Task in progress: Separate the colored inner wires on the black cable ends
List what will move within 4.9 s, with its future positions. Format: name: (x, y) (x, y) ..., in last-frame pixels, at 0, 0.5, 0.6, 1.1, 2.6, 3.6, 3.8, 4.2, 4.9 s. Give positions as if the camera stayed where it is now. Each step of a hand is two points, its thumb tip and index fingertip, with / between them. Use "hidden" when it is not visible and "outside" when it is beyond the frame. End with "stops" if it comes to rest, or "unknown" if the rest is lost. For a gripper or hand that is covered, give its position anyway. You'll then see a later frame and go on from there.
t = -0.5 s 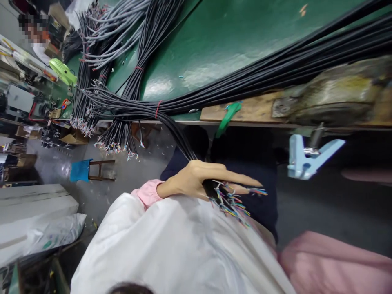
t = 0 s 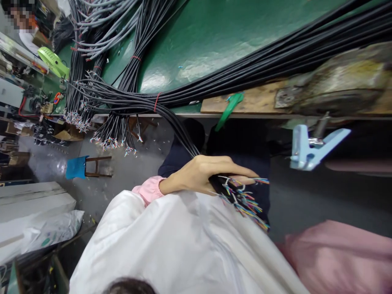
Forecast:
bunch of black cables with colored wire ends: (214, 180) (215, 181) (217, 181) (222, 178) (217, 184) (214, 180) (223, 183) (236, 175) (233, 176)
left hand: (239, 185)/(253, 179) (254, 185)/(256, 175) (256, 190)/(255, 175) (265, 186)/(268, 163) (250, 190)/(247, 188) (236, 190)/(233, 180) (261, 198)/(253, 187) (297, 192)/(268, 183) (302, 181)/(259, 179)

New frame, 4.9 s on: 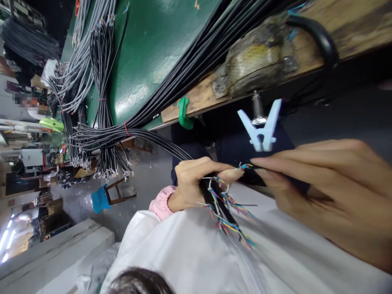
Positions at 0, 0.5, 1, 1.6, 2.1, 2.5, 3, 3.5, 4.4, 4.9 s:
left hand: (253, 178)/(237, 178) (253, 172)/(234, 178) (260, 180)/(237, 176) (254, 179)/(236, 173) (255, 183)/(238, 177) (261, 192)/(254, 178) (247, 185)/(245, 173) (254, 191)/(248, 175) (247, 183)/(250, 170) (240, 189)/(251, 186)
right hand: (253, 167)/(241, 172) (241, 170)/(242, 177) (248, 170)/(245, 170) (253, 161)/(252, 168) (246, 172)/(240, 172) unknown

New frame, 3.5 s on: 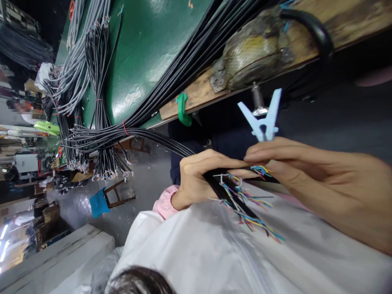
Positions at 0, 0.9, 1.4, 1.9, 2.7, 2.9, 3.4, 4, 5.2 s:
bunch of black cables with colored wire ends: (212, 177) (216, 183) (215, 186) (216, 178) (225, 173) (224, 179) (208, 183) (217, 178) (215, 177)
left hand: (261, 183)/(251, 168) (252, 176)/(253, 164) (245, 183)/(254, 180) (279, 180)/(245, 168) (282, 162)/(252, 158) (262, 179)/(260, 169) (247, 173)/(240, 165) (240, 166)/(241, 155) (242, 164)/(241, 145)
right hand: (259, 163)/(242, 168) (250, 159)/(247, 168) (256, 162)/(248, 170) (284, 116)/(258, 129) (294, 85)/(242, 134) (285, 116)/(265, 140) (248, 160)/(252, 168) (242, 157)/(244, 165) (250, 157)/(247, 162)

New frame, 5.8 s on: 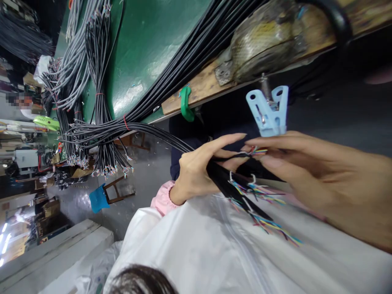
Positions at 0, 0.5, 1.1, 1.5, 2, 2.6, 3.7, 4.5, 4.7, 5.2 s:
bunch of black cables with colored wire ends: (215, 171) (216, 170) (218, 172) (222, 171) (220, 163) (222, 164) (207, 171) (213, 175) stops
left hand: (243, 157)/(231, 134) (238, 156)/(230, 136) (246, 160)/(249, 152) (267, 163)/(251, 162) (280, 152)/(246, 152) (280, 158)/(250, 155) (238, 173)/(240, 155) (266, 187)/(252, 163) (265, 186)/(254, 164) (268, 193)/(249, 163)
right hand: (251, 153)/(243, 148) (246, 150)/(262, 152) (247, 148)/(257, 160) (251, 142)/(261, 150) (280, 79)/(243, 122) (288, 106)/(251, 136) (254, 162)/(256, 167) (274, 165)/(278, 169) (280, 154)/(274, 164) (267, 165)/(254, 162)

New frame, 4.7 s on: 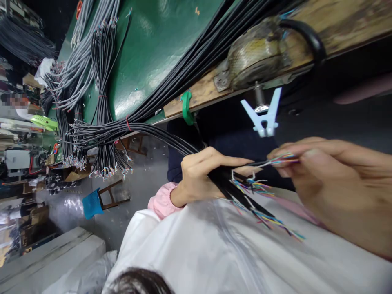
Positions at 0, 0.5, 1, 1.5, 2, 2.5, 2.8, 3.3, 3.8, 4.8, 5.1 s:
bunch of black cables with colored wire ends: (217, 175) (216, 174) (218, 175) (215, 175) (215, 172) (214, 172) (215, 169) (209, 175) (206, 182) (214, 166) (215, 160)
left hand: (264, 182)/(252, 164) (267, 189)/(247, 163) (261, 179)/(244, 165) (255, 183)/(241, 167) (259, 169)/(241, 164) (261, 164)/(242, 163) (257, 171)/(244, 163) (238, 172)/(245, 160) (238, 192)/(239, 185) (268, 180)/(247, 160) (277, 165)/(239, 155)
right hand: (278, 150)/(271, 162) (266, 161)/(252, 161) (269, 156)/(272, 167) (247, 166)/(260, 173) (250, 155)/(247, 165) (263, 152)/(255, 155) (258, 152)/(258, 161) (240, 159)/(241, 169) (261, 150)/(263, 161) (279, 99)/(247, 129) (274, 86)/(239, 121)

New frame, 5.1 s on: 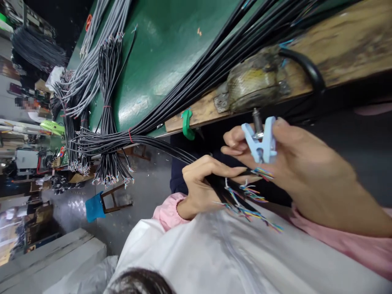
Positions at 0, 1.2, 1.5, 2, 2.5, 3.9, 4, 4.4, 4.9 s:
bunch of black cables with colored wire ends: (214, 180) (205, 187) (207, 188) (212, 190) (215, 196) (219, 177) (219, 177) (216, 184) (208, 183)
left hand: (274, 195)/(239, 176) (239, 205)/(236, 179) (247, 206)/(233, 178) (246, 203)/(240, 180) (243, 193)/(256, 183) (276, 183)/(252, 172) (279, 185)/(251, 172) (251, 193)/(252, 179) (244, 188)/(234, 174)
right hand: (266, 124)/(238, 145) (243, 178)/(244, 183) (240, 184)/(235, 178) (239, 180)/(235, 183) (246, 182)/(241, 186) (264, 124)/(240, 146) (273, 123)/(234, 148) (281, 149)/(256, 165) (248, 182)/(247, 183)

